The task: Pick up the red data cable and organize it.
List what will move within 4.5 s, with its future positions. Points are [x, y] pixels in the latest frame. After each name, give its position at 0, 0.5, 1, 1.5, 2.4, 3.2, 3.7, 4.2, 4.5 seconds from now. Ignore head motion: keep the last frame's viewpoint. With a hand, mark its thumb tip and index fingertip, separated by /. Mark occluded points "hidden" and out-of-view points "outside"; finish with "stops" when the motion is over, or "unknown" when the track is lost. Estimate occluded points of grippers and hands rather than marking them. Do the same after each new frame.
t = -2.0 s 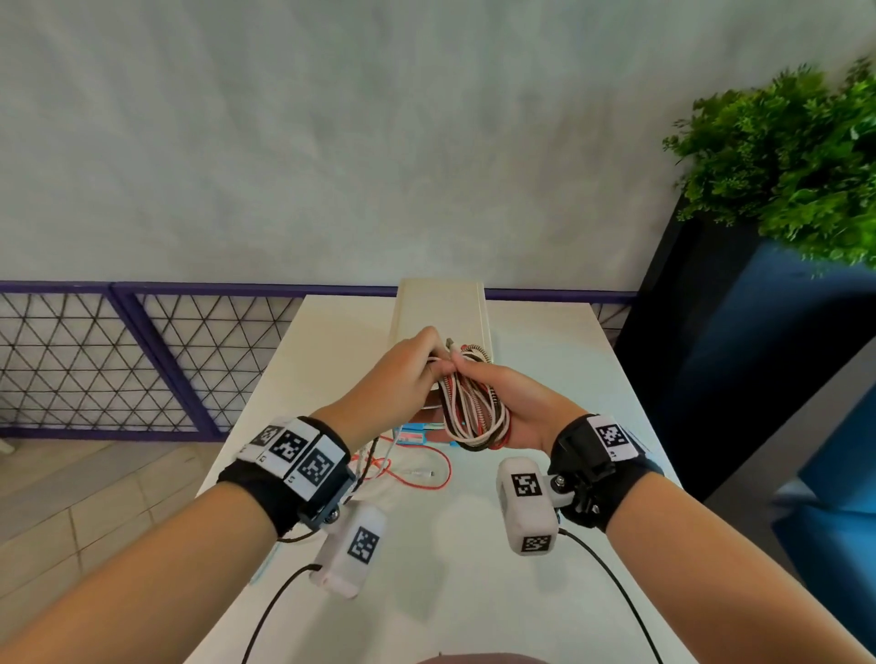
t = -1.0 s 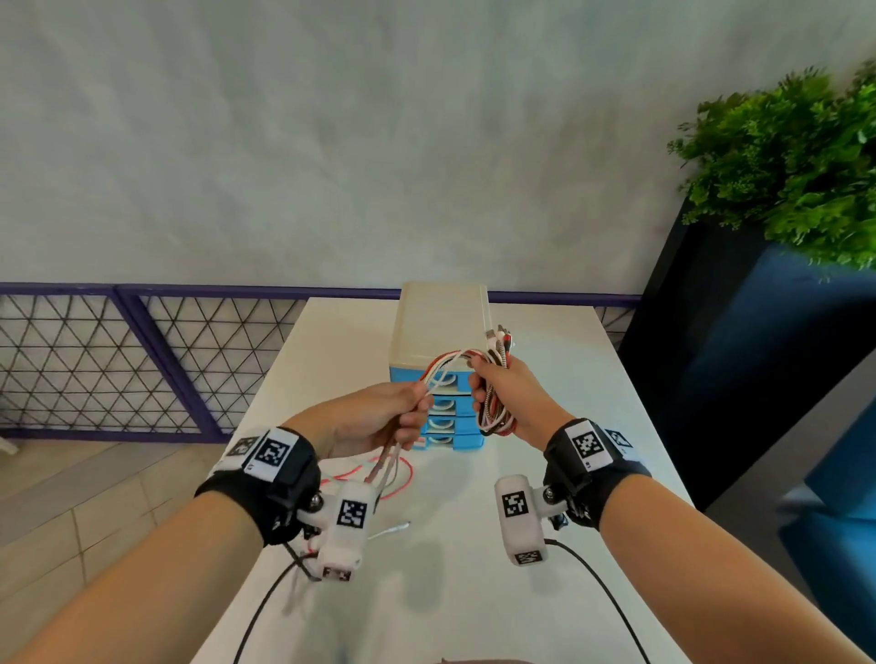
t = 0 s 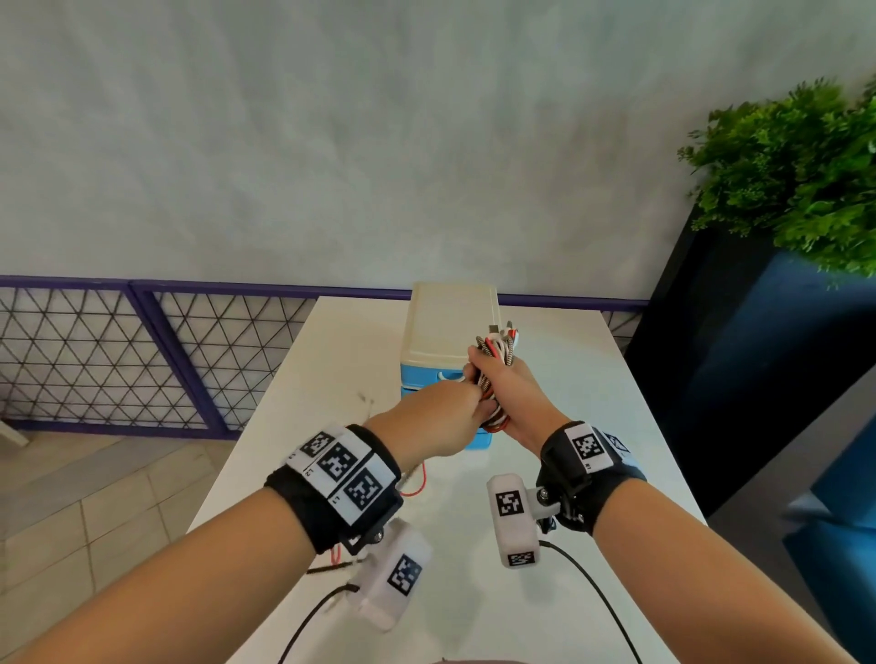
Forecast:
bundle of red, white and black data cables: [494, 372] [489, 373] [511, 374] [533, 344] [522, 373] [487, 402] [501, 394] [513, 393] [504, 396]
left hand: [489, 402]/[475, 403] [494, 413]/[479, 447] [455, 455]/[454, 463] [393, 459]/[379, 462] [454, 400]/[444, 449] [464, 384]/[457, 362] [455, 382]/[445, 393] [410, 366]/[418, 395] [431, 365]/[431, 402]
right hand: [469, 351]/[468, 373] [490, 319]/[480, 345] [521, 301]/[524, 333] [548, 260]/[553, 289] [528, 292]/[534, 321] [458, 366]/[439, 380] [462, 371]/[461, 374] [483, 366]/[489, 373] [474, 357]/[477, 375]

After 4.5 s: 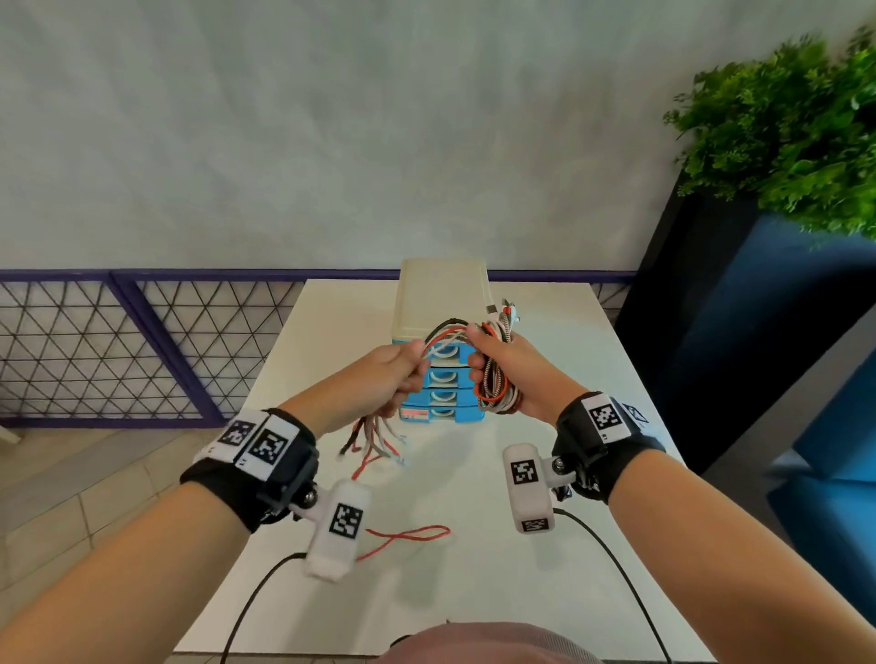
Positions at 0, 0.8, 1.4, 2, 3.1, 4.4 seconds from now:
bundle of red, white and black data cables: [495, 364] [489, 355] [477, 362] [494, 365] [532, 340] [544, 344]
left hand: [423, 336]/[424, 372] [488, 374]/[467, 384] [482, 383]/[460, 434] [463, 417]/[439, 451] [343, 429]/[371, 441] [434, 410]/[450, 435]
right hand: [465, 328]/[468, 345] [459, 341]/[458, 355] [461, 329]/[452, 339] [478, 332]/[496, 343] [513, 299]/[527, 305] [522, 303]/[547, 310]

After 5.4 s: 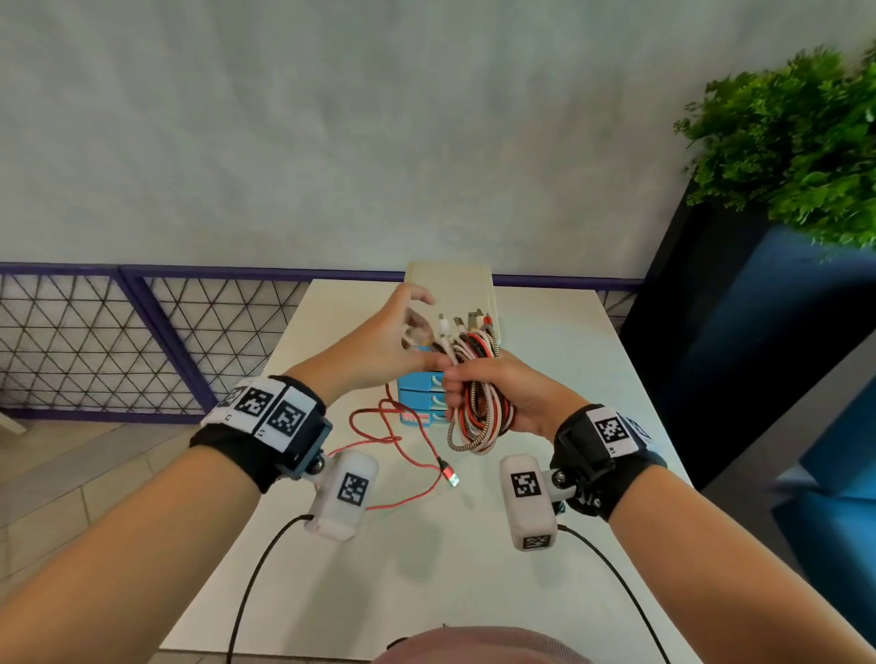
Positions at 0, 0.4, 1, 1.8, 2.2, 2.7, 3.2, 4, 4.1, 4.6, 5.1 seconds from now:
bundle of red, white and black data cables: [476, 390] [507, 366] [481, 375] [544, 315] [521, 313] [508, 350] [499, 378] [493, 364] [495, 362] [522, 332] [503, 360]
left hand: [451, 354]/[438, 311] [414, 363]/[422, 382] [479, 379]/[482, 391] [381, 482]/[378, 465] [460, 364]/[458, 390] [449, 360]/[450, 368] [480, 361]/[468, 352] [476, 350]/[482, 363] [488, 354]/[491, 369] [475, 389]/[469, 411] [438, 379]/[439, 379]
right hand: [441, 376]/[442, 379] [483, 346]/[487, 356] [462, 326]/[455, 357] [534, 294]/[535, 295] [505, 295]/[509, 296] [490, 330]/[482, 325] [467, 360]/[453, 357] [483, 313]/[470, 342] [487, 307]/[470, 340] [508, 315]/[512, 311] [481, 347]/[476, 342]

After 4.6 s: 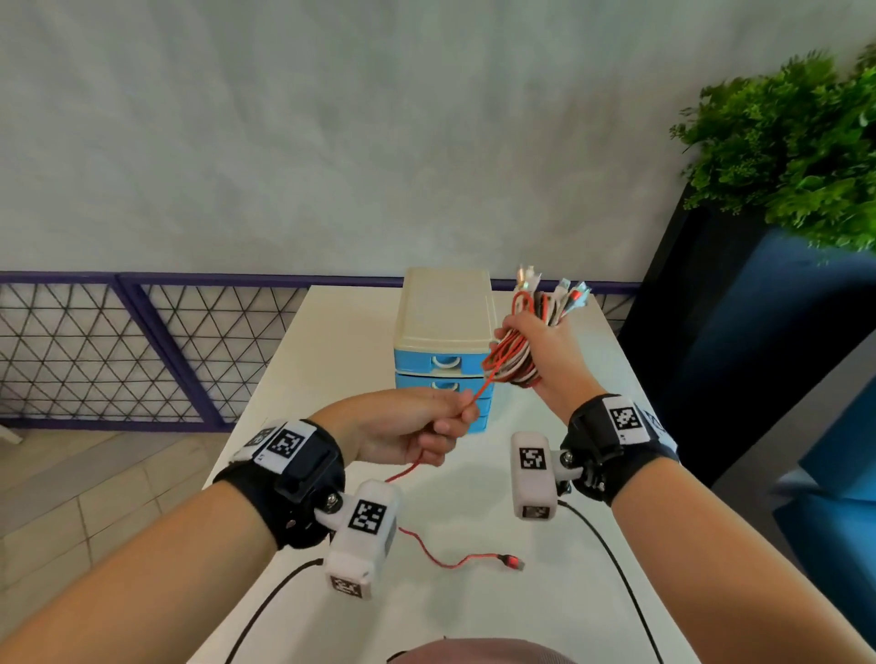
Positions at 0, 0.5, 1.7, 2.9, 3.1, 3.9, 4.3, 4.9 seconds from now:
bundle of red, white and black data cables: [521, 338] [503, 366] [489, 376] [518, 380] [514, 377] [532, 359] [494, 390] [472, 411]
left hand: [475, 396]/[470, 419] [438, 386]/[439, 386] [464, 377]/[455, 398] [427, 366]/[431, 394] [434, 376]/[445, 383] [440, 425]/[443, 441] [429, 404]/[435, 410] [450, 388]/[434, 361]
right hand: [508, 322]/[511, 317] [481, 354]/[476, 349] [472, 361]/[473, 360] [497, 372]/[501, 364] [495, 363]/[499, 356] [510, 341]/[511, 343] [460, 376]/[459, 378] [435, 407]/[433, 396]

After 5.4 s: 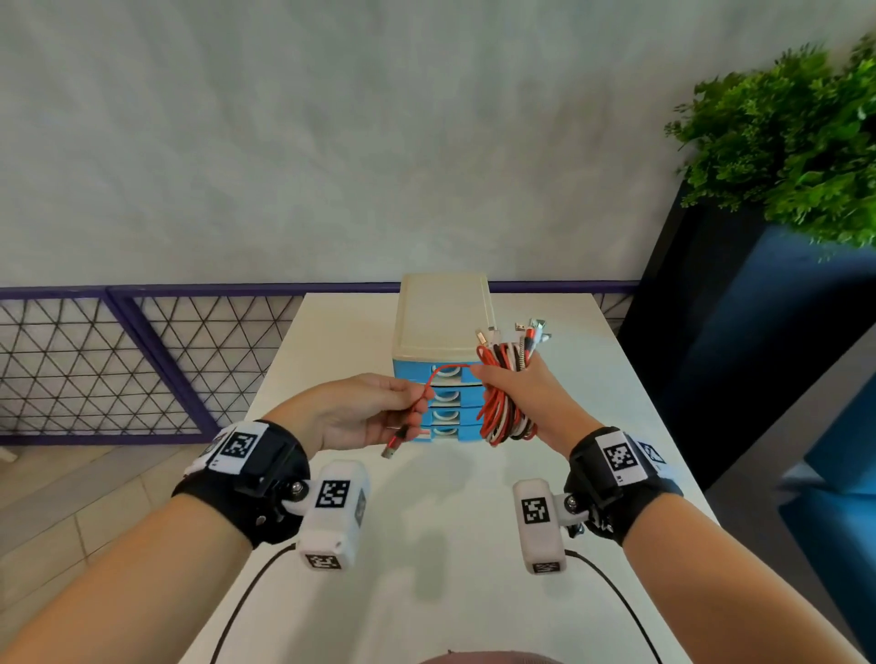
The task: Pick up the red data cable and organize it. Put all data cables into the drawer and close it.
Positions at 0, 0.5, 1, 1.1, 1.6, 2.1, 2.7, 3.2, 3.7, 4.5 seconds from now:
bundle of red, white and black data cables: [505, 389] [486, 400] [476, 464] [476, 465] [473, 446] [446, 413] [439, 397] [436, 403] [462, 348] [433, 378]
blue plastic top drawer: [446, 372] [446, 372] [446, 372] [446, 372] [446, 372] [446, 372] [444, 371] [442, 379] [448, 412] [424, 419]
left hand: [423, 392]/[433, 399] [450, 398]/[445, 404] [445, 430]/[463, 396] [442, 438]/[451, 406] [449, 435]/[447, 407] [430, 444]/[436, 430] [395, 353]/[409, 357] [419, 364]/[415, 350] [418, 429]/[420, 353] [419, 407]/[409, 400]
right hand: [473, 365]/[481, 368] [458, 389]/[457, 388] [431, 452]/[429, 456] [428, 455]/[428, 459] [430, 444]/[459, 416] [477, 438]/[465, 391] [473, 397]/[463, 384] [464, 420]/[461, 404] [501, 355]/[501, 350] [456, 417]/[485, 397]

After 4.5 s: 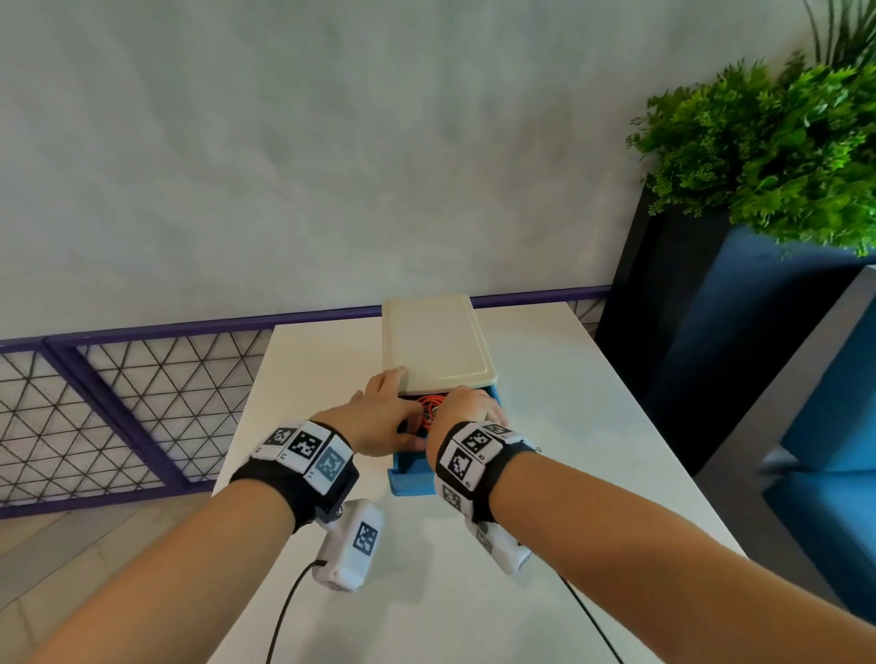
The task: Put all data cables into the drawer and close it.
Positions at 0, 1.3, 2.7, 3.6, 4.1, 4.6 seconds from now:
blue plastic top drawer: [422, 463] [422, 463] [422, 463] [449, 446] [442, 404] [442, 405]
left hand: [420, 445]/[407, 439] [409, 424]/[402, 405] [426, 484]/[412, 374] [423, 458]/[413, 387] [417, 394]/[410, 379] [403, 428]/[416, 382]
right hand: [459, 451]/[486, 425] [443, 455]/[434, 415] [444, 460]/[426, 444] [441, 394]/[443, 367] [460, 387]/[442, 370] [478, 408]/[447, 383]

